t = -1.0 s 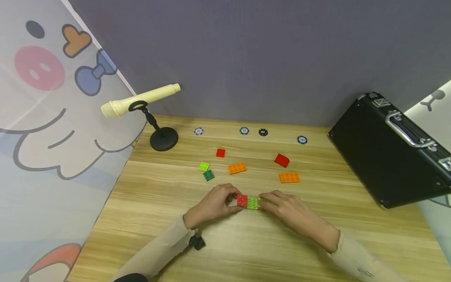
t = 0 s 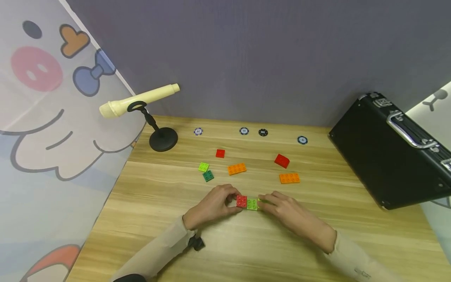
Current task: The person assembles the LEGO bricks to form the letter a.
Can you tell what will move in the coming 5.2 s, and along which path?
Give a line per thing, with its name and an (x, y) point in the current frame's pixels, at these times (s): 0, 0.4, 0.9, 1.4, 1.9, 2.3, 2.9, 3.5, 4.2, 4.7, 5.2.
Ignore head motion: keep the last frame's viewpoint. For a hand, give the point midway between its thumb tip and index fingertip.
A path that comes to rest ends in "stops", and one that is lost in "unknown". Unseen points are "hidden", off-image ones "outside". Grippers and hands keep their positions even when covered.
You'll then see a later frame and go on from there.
red square LEGO plate: (220, 154) (220, 154) (220, 154) (219, 154) (229, 152) (236, 153) (246, 191) (241, 197) (241, 198) (241, 202) (243, 202)
right hand: (265, 212) (260, 213) (240, 169) (216, 161) (227, 156) (234, 157) (246, 202) (240, 209) (241, 209) (239, 208) (215, 181)

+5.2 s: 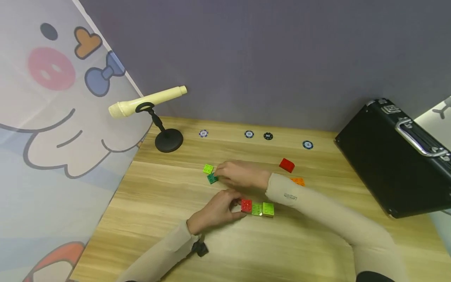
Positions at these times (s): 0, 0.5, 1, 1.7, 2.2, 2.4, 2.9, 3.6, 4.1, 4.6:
dark green square LEGO plate: (213, 178) (227, 182) (256, 187) (263, 186) (270, 204) stops
right hand: (219, 183) (230, 191) (254, 193) (263, 192) (267, 214) (266, 216) (267, 214) (266, 212) (266, 213) (265, 217)

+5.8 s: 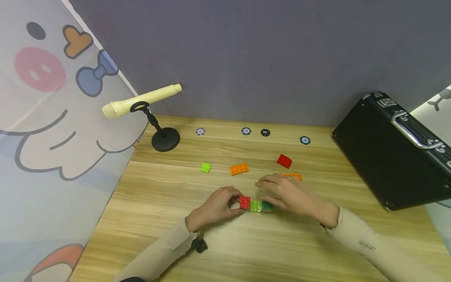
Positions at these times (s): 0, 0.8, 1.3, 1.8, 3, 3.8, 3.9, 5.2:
red and green LEGO assembly: (256, 205) (256, 206) (255, 206) (255, 207) (243, 207) stops
lime square LEGO plate: (206, 168) (205, 169) (211, 174) (237, 179) (243, 202) stops
right hand: (258, 196) (204, 175) (210, 178) (234, 189) (247, 209) (248, 206) (248, 207) (243, 211)

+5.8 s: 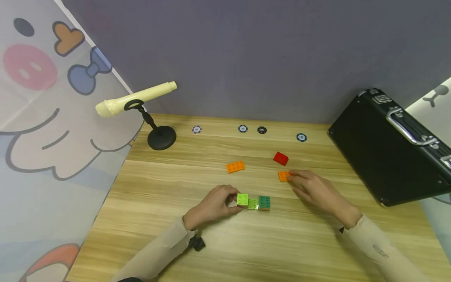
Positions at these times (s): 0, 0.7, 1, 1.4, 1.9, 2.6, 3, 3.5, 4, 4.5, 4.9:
orange rectangular LEGO plate: (285, 176) (286, 184) (268, 188) (251, 199) stops
orange rectangular LEGO plate: (235, 167) (235, 167) (235, 167) (235, 167) (235, 167) (235, 167) (235, 167) (235, 167) (245, 170) (253, 176) (259, 181)
right hand: (293, 187) (289, 188) (271, 196) (252, 207) (252, 207) (253, 208) (252, 203) (237, 174) (243, 175) (251, 179) (258, 188)

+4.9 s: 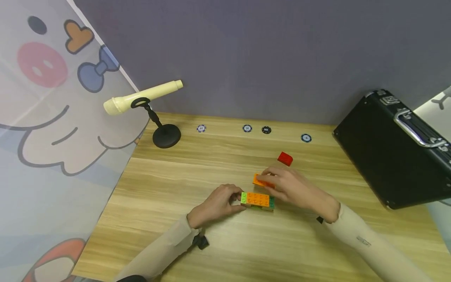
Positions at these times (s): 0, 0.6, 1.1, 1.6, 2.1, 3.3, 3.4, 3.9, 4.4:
dark green square LEGO plate: (271, 202) (271, 202) (271, 202) (271, 202) (271, 202) (271, 202) (271, 202) (271, 202) (272, 190)
lime square LEGO plate: (244, 197) (244, 197) (244, 197) (244, 197) (244, 197) (244, 197) (244, 197) (244, 197) (244, 188)
orange rectangular LEGO plate: (264, 181) (256, 197) (257, 197) (256, 197) (257, 198) (259, 197) (259, 197) (259, 197) (258, 185)
red curved LEGO brick: (285, 159) (285, 159) (285, 159) (285, 159) (285, 159) (285, 159) (286, 160) (283, 174) (282, 173)
left hand: (246, 208) (246, 208) (246, 208) (246, 208) (246, 209) (247, 208) (247, 207) (250, 202) (254, 191)
right hand: (262, 188) (257, 208) (257, 208) (256, 208) (257, 208) (286, 162) (285, 162) (280, 177) (281, 175)

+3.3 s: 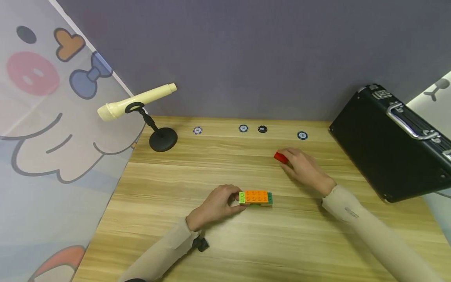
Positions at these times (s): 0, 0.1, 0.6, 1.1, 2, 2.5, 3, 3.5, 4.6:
red and green LEGO assembly: (256, 202) (256, 203) (255, 202) (256, 197) (253, 185) (254, 183) (254, 183) stops
dark green square LEGO plate: (270, 198) (270, 198) (270, 198) (268, 189) (263, 175) (262, 175) (262, 174) stops
lime square LEGO plate: (242, 197) (242, 197) (242, 197) (241, 188) (244, 177) (243, 176) stops
orange rectangular LEGO plate: hidden hidden hidden (255, 190) (252, 173) stops
orange rectangular LEGO plate: (256, 197) (256, 197) (256, 197) (254, 184) (252, 170) stops
red curved LEGO brick: (281, 157) (282, 158) (279, 173) (279, 171) (275, 193) (272, 192) (273, 191) (271, 190) (269, 187)
left hand: (244, 207) (244, 207) (247, 201) (250, 190) (247, 174) (249, 177) (248, 184) (248, 183) (247, 180)
right hand: (282, 160) (281, 160) (277, 175) (278, 174) (273, 197) (267, 190) (264, 187) stops

